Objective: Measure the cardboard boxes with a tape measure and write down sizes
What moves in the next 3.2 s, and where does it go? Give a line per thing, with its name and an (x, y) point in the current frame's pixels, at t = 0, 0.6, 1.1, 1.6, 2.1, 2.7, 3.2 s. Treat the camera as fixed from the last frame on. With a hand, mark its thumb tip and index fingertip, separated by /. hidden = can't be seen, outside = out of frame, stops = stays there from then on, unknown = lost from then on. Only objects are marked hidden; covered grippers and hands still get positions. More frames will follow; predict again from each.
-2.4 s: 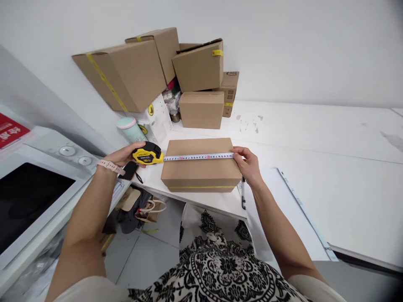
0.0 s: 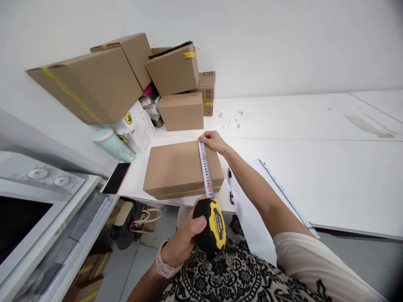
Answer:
yellow and black tape measure: (210, 226) (206, 215) (142, 219) (123, 199) (182, 257) (229, 243) (228, 242)
flat cardboard box with yellow tape: (183, 170) (183, 170) (183, 170) (193, 171) (189, 173) stops
left hand: (201, 217)/(208, 197) (200, 212)/(211, 197) (142, 232)/(134, 198) (100, 214)/(119, 174) (159, 265)/(180, 207) (226, 237)/(236, 216) (227, 236)/(234, 207)
right hand: (199, 139)/(202, 141) (200, 133)/(204, 137) (229, 177)/(223, 169) (232, 164)/(230, 151) (224, 156)/(223, 141) (207, 143)/(203, 143) (207, 143)/(203, 143)

